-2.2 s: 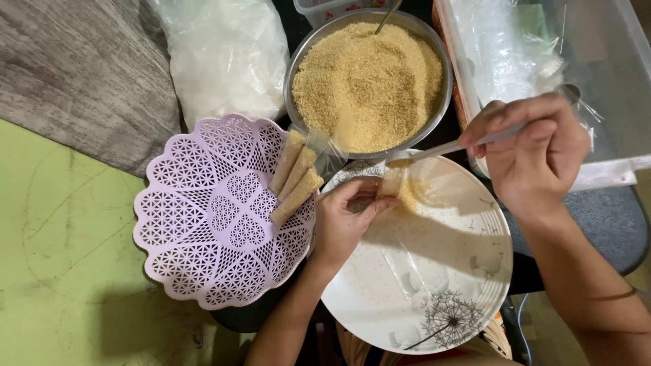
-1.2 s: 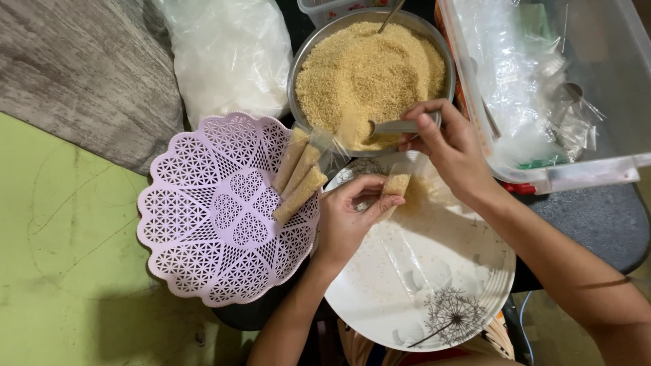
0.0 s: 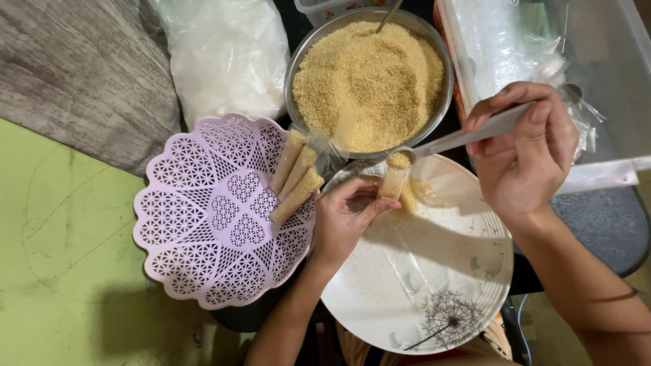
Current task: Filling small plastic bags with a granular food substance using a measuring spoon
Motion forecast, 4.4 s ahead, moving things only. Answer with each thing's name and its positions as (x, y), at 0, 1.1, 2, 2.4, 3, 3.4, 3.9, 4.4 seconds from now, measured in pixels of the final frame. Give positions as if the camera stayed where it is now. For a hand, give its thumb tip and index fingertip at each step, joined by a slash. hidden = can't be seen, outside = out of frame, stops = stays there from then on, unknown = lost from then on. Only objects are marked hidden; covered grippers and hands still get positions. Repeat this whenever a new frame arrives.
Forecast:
gray measuring spoon: (463, 136) (397, 131) (454, 115) (464, 133) (459, 146) (448, 168) (440, 190) (424, 203)
right hand: (540, 103)/(498, 106) (411, 124)/(390, 123) (522, 79)/(488, 84) (542, 85)/(500, 99) (541, 114)/(498, 128) (532, 178)/(487, 183) (425, 158)/(413, 153) (407, 190)/(399, 184)

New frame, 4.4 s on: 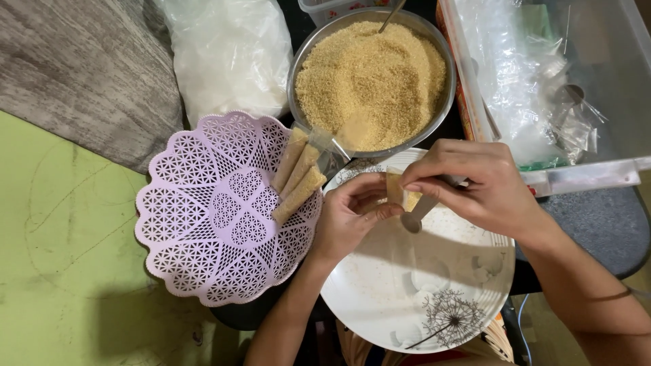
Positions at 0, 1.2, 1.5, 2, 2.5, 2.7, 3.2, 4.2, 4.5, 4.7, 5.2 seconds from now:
gray measuring spoon: (427, 201) (444, 205) (456, 181) (462, 194) (461, 183) (451, 206) (446, 240) (403, 126) (402, 130) (413, 123) (455, 110)
narrow plastic bag with yellow granules: (396, 188) (407, 187) (418, 175) (426, 183) (404, 193) (396, 192) (390, 234) stops
left hand: (398, 213)/(396, 183) (410, 219)/(403, 184) (407, 221)/(410, 194) (412, 228)/(415, 199) (406, 216)/(406, 189) (395, 206)/(397, 179) (387, 190)/(387, 171) (399, 196)/(394, 189) (396, 192)/(396, 188) (402, 198)/(397, 194) (395, 201)/(392, 191)
right hand: (410, 188)/(402, 182) (424, 170)/(415, 170) (449, 125)/(435, 123) (454, 139)/(446, 145) (442, 134)/(424, 124) (408, 188)/(403, 173) (391, 224)/(388, 221) (411, 132)/(400, 116) (417, 121)/(415, 109) (432, 110)/(432, 98) (501, 89)/(500, 78)

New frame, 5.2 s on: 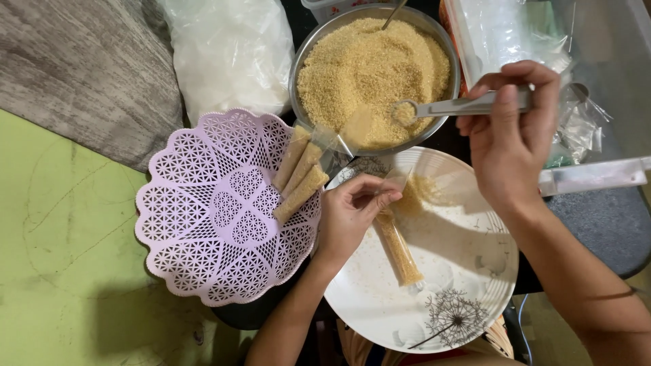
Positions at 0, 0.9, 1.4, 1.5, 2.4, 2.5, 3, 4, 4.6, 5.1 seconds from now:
gray measuring spoon: (461, 106) (474, 136) (472, 147) (472, 151) (418, 121) (427, 115) (411, 132) (468, 126) (466, 133) (466, 146)
right hand: (508, 84)/(507, 73) (538, 112)/(535, 87) (541, 136)/(537, 112) (537, 141)/(535, 124) (440, 109)/(437, 92) (458, 99)/(456, 84) (428, 122)/(423, 108) (536, 107)/(533, 85) (532, 116)/(530, 97) (531, 134)/(532, 124)

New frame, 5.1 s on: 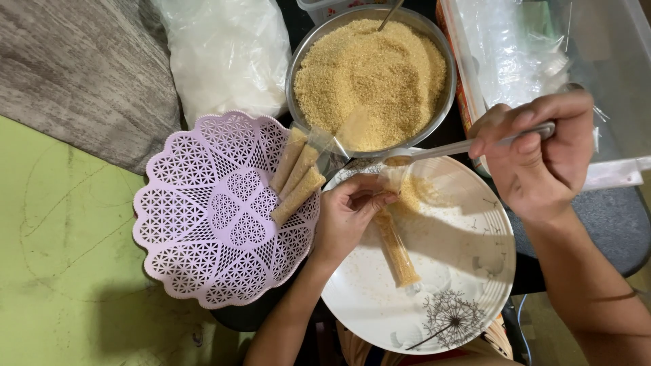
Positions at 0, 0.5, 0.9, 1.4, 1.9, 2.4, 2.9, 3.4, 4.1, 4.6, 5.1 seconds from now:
gray measuring spoon: (464, 146) (472, 147) (467, 153) (423, 123) (412, 127) (451, 121) (456, 144) (457, 145) (403, 134) (409, 134) (409, 134)
narrow plastic bag with yellow granules: (392, 238) (391, 238) (390, 238) (389, 237) (388, 238) (388, 238) (389, 239) (389, 240) (388, 234) (421, 193) (402, 188)
left hand: (394, 201)/(390, 185) (393, 199)/(391, 185) (393, 203)/(391, 189) (388, 198)/(387, 184) (394, 190)/(389, 179) (387, 198)/(385, 183) (389, 200)/(387, 183) (390, 201)/(389, 183) (378, 191)/(386, 180) (415, 237)/(411, 216) (410, 210)/(405, 199)
right hand: (529, 135)/(529, 124) (540, 135)/(546, 129) (530, 143)/(538, 143) (456, 121)/(443, 114) (437, 113)/(433, 103) (512, 98)/(503, 88) (523, 129)/(518, 125) (522, 133)/(526, 138) (382, 202)/(384, 166) (472, 111)/(456, 135) (404, 175)/(406, 168)

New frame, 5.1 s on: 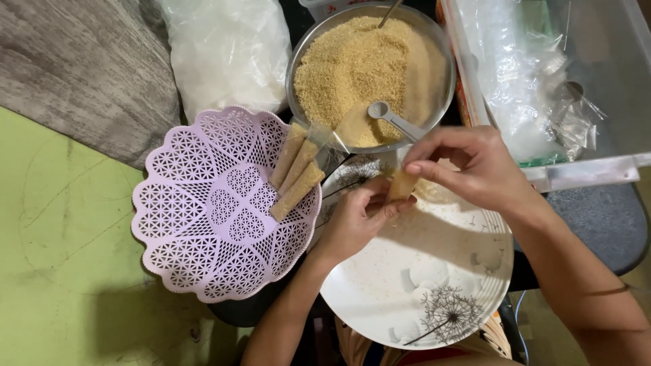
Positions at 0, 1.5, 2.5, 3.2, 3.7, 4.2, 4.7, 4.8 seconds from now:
narrow plastic bag with yellow granules: (403, 184) (328, 165) (289, 164) stops
empty narrow clear plastic bag: hidden hidden hidden hidden (461, 153) (425, 176) (392, 204) (387, 208)
left hand: (412, 206)/(406, 195) (401, 201)/(404, 193) (385, 206)/(390, 213) (400, 199)/(404, 191) (422, 220)/(394, 155) (403, 207)/(405, 203) (382, 189)/(395, 189) (381, 190)/(395, 192)
right hand: (406, 170)/(408, 163) (372, 96)/(375, 102) (421, 182)/(412, 188) (510, 122)/(545, 139) (453, 204)/(439, 197) (458, 128)/(456, 109) (472, 282)/(468, 291) (466, 307)/(433, 292)

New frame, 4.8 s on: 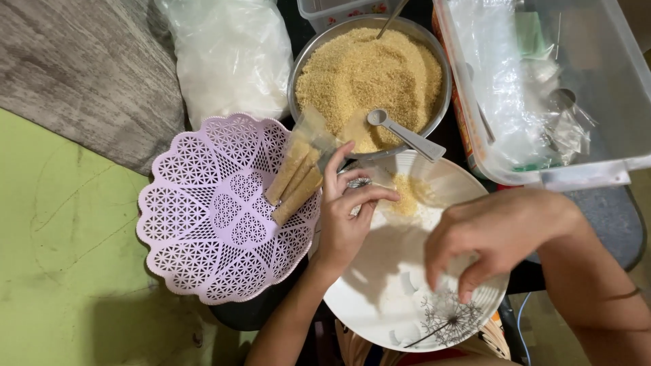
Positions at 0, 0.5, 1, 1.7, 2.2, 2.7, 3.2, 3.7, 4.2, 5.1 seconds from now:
gray measuring spoon: (407, 135) (407, 135) (407, 135) (407, 135) (407, 135) (407, 135) (407, 135) (407, 135) (404, 129) (406, 118)
empty narrow clear plastic bag: (387, 211) (371, 235) (379, 231) (385, 198) (385, 218) (389, 226) (398, 226) (395, 215) (396, 215) (395, 220)
left hand: (380, 194)/(394, 195) (402, 211)/(406, 214) (400, 206)/(407, 209) (366, 181)/(370, 176) (381, 183)/(379, 179) (399, 203)/(386, 196) (403, 207)/(388, 191) (395, 200)/(390, 190) (392, 197)/(394, 188) (401, 206)/(397, 190)
right hand: (465, 308)/(433, 293) (400, 199)/(387, 189) (402, 187)/(391, 175) (386, 236)/(397, 211) (416, 257)/(416, 245) (401, 209)/(398, 197) (403, 213)/(394, 192) (390, 196)/(392, 193) (417, 132)/(420, 124) (444, 120)/(408, 107)

